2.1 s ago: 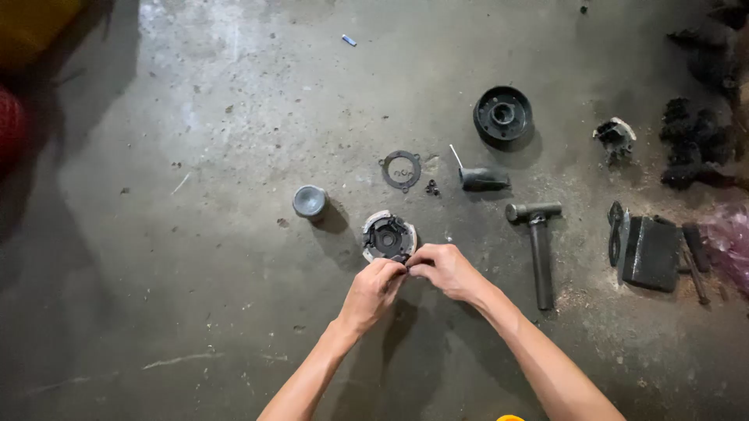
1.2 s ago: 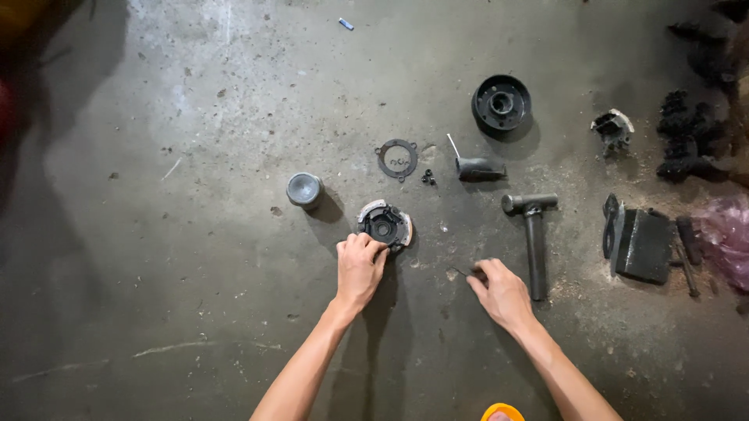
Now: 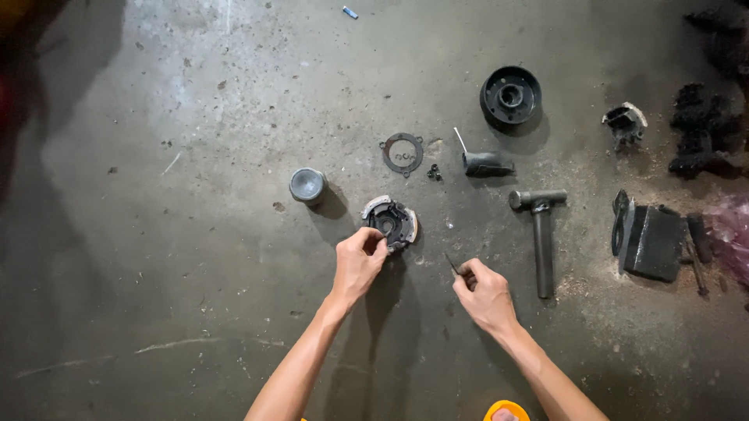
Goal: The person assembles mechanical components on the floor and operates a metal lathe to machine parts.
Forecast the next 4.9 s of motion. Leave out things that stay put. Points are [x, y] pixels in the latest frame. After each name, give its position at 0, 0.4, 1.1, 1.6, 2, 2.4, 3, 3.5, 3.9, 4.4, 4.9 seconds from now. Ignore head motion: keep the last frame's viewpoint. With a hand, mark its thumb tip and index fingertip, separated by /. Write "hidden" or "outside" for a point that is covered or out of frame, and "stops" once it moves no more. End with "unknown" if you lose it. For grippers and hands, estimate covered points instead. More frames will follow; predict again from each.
round clutch assembly with pale shoes: [389, 225] [388, 224] [407, 247] [410, 253] [413, 254] [409, 253] [409, 268] [404, 257] [395, 236] [414, 237] [418, 241]
thin metal rod: [454, 268] [455, 269] [426, 248] [410, 253] [408, 256] [416, 252] [427, 245] [436, 240] [425, 237] [416, 237] [415, 244]
left hand: [383, 244]/[384, 241] [391, 246]/[390, 247] [405, 286]/[390, 222] [403, 264]/[393, 229] [404, 261]/[392, 237] [400, 257]/[389, 242] [398, 254]/[387, 248] [397, 284]/[402, 229] [410, 256]/[375, 227] [413, 248]/[396, 222] [408, 245]/[402, 219]
right hand: [460, 280]/[460, 276] [461, 282]/[460, 279] [442, 253]/[444, 253] [423, 256]/[424, 260] [420, 265]/[415, 269] [415, 260]/[410, 260] [397, 236]/[409, 241] [447, 244]/[454, 245] [438, 243]/[439, 242] [428, 236]/[430, 239] [426, 253]/[422, 248]

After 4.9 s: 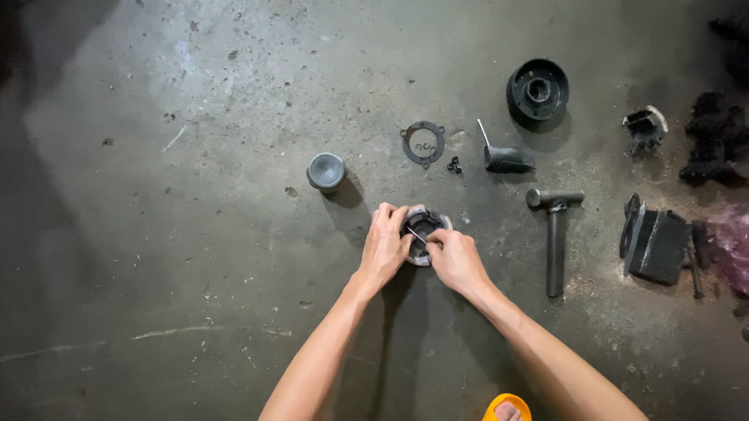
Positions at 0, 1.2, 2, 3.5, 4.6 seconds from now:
round clutch assembly with pale shoes: [423, 235] [414, 250] [404, 237] [408, 231] [404, 238]
thin metal rod: [419, 237] hidden [430, 235] hidden [514, 283]
left hand: [412, 239]/[408, 211] [410, 224]/[398, 216] [419, 259]/[388, 220] [404, 228]/[392, 215] [395, 235]/[377, 228]
right hand: [431, 247]/[425, 242] [410, 230]/[420, 234] [447, 240]/[448, 239] [421, 229]/[424, 233] [570, 237]/[569, 235]

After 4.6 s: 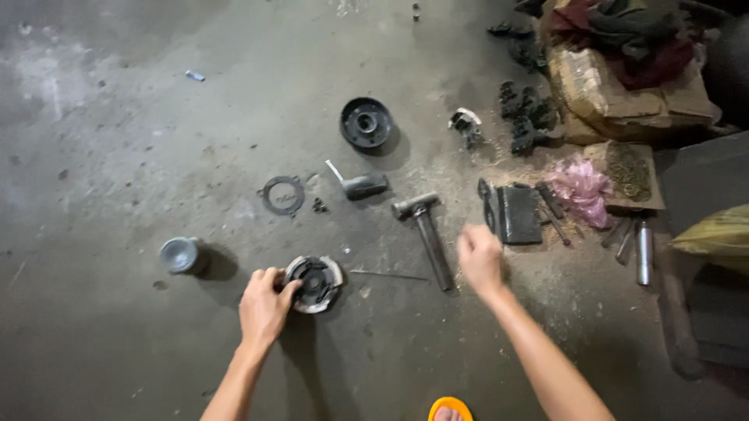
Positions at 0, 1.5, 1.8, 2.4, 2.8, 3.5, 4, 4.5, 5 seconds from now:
round clutch assembly with pale shoes: [312, 284] [279, 314] [271, 316] [274, 323] [270, 315] [260, 316] [255, 313] [252, 310] [258, 322]
dark-handled pliers: [487, 203] [339, 283] [335, 291] [319, 305] [301, 300] [321, 297] [292, 314] [276, 317] [320, 240]
left hand: [302, 285]/[283, 283] [327, 315]/[294, 267] [326, 312]/[293, 265] [325, 313]/[292, 265] [326, 307]/[290, 262] [326, 304]/[282, 264] [322, 301]/[282, 261] [319, 301]/[283, 261] [307, 332]/[273, 283]
right hand: [462, 235]/[461, 233] [338, 266]/[333, 265] [331, 284]/[333, 280] [333, 279]/[326, 281] [332, 274]/[320, 278] [331, 277]/[326, 278] [314, 281]/[305, 280] [317, 278]/[306, 276] [336, 233]/[343, 223]

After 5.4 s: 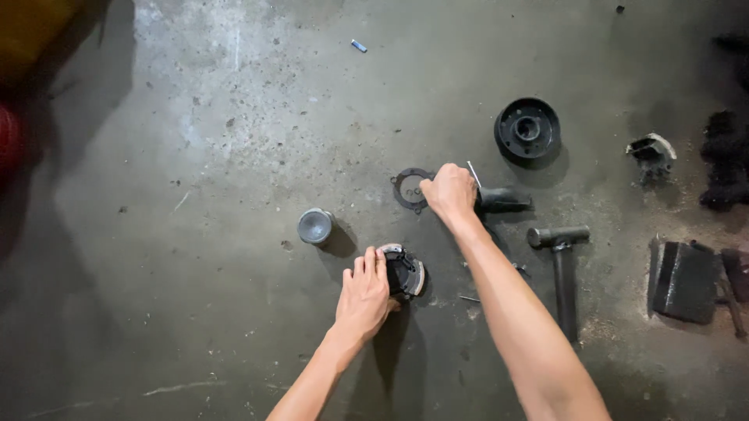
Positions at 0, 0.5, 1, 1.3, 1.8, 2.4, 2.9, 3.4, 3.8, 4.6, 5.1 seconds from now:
round clutch assembly with pale shoes: [400, 272] [374, 274] [372, 286] [372, 286] [372, 286] [372, 286] [372, 286] [372, 286] [372, 286] [422, 270] [417, 265]
dark-handled pliers: [515, 267] [515, 267] [515, 267] [515, 267] [515, 267] [471, 263] [484, 265] [525, 325] [450, 304] [449, 303] [443, 302]
flat metal ring with three tabs: [413, 189] [430, 221] [388, 267] [387, 270] [385, 266] [374, 285] [374, 285] [374, 285] [374, 285] [420, 259] [416, 257]
left hand: [393, 305]/[376, 252] [396, 296]/[369, 247] [363, 264]/[366, 262] [366, 265]/[365, 267] [364, 268]/[363, 272] [372, 228]/[367, 226] [379, 204]/[377, 189] [415, 243]/[415, 237] [425, 253]/[421, 249] [428, 262]/[429, 259] [426, 262]/[427, 260]
right hand: [431, 185]/[440, 187] [454, 215]/[458, 209] [413, 259]/[415, 252] [408, 261]/[412, 252] [406, 251]/[408, 246] [484, 267]/[489, 260] [473, 282]/[495, 270] [505, 283]/[509, 291] [446, 273]/[438, 294] [440, 281]/[450, 306] [436, 281]/[447, 302]

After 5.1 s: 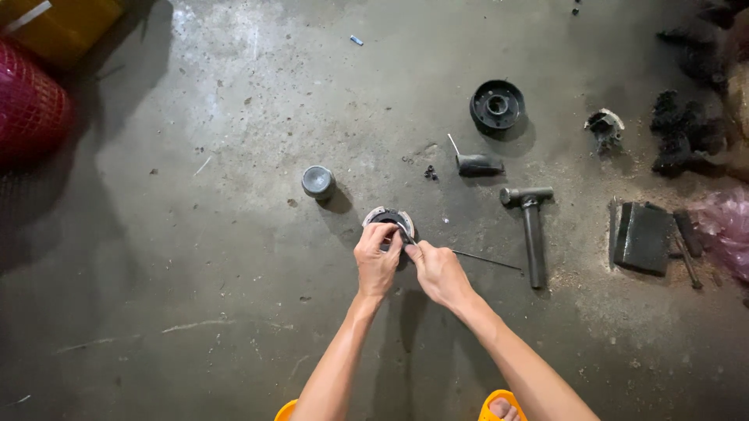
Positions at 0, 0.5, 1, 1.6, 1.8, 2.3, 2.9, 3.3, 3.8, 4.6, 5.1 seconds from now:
dark-handled pliers: [411, 241] [406, 240] [441, 256] [411, 266] [414, 265] [420, 251] [414, 250] stops
left hand: [398, 231]/[399, 229] [394, 233]/[394, 233] [349, 240]/[345, 227] [388, 265]/[383, 204] [391, 265]/[388, 203] [320, 253]/[321, 250] [351, 240]/[346, 240] [385, 240]/[383, 234] [390, 240]/[391, 239] [391, 239]/[390, 237] [398, 250]/[392, 239]
right hand: [409, 247]/[421, 268] [407, 244]/[413, 270] [442, 268]/[444, 281] [416, 277]/[419, 284] [411, 281]/[421, 290] [414, 261]/[424, 277] [409, 258]/[418, 277] stops

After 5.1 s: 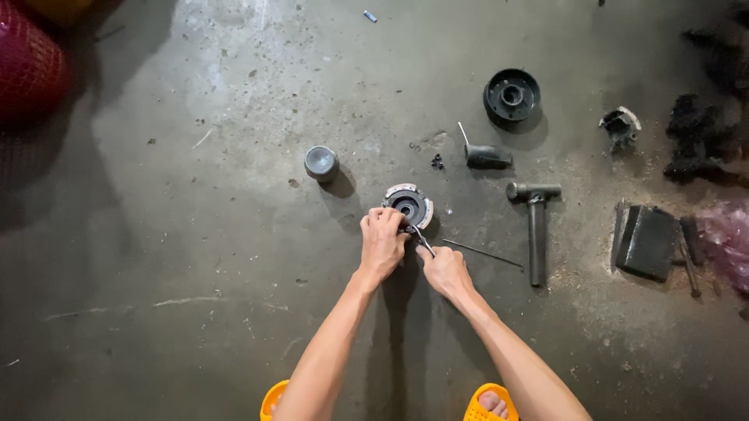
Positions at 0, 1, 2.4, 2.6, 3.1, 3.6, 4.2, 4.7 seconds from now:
round clutch assembly with pale shoes: [406, 209] [419, 211] [424, 217] [422, 216] [431, 212] [408, 207] [401, 200] [407, 217]
dark-handled pliers: [425, 243] [446, 248] [436, 238] [434, 239] [451, 237] [465, 242] [455, 251] [435, 215]
flat metal ring with three tabs: [406, 209] [418, 210] [421, 213] [420, 213] [430, 211] [408, 204] [406, 192] [408, 213]
left hand: [410, 237]/[405, 225] [407, 235]/[414, 228] [409, 235]/[413, 233] [409, 237]/[413, 232] [412, 233]/[412, 229] [397, 186]/[400, 176] [415, 117]/[412, 115] [410, 199]/[415, 190]
right hand: [421, 251]/[427, 271] [443, 237]/[445, 254] [439, 242]/[458, 254] [437, 239]/[455, 247] [452, 247]/[459, 251] [452, 249]/[457, 235] [446, 261]/[440, 257] [437, 224]/[437, 249]

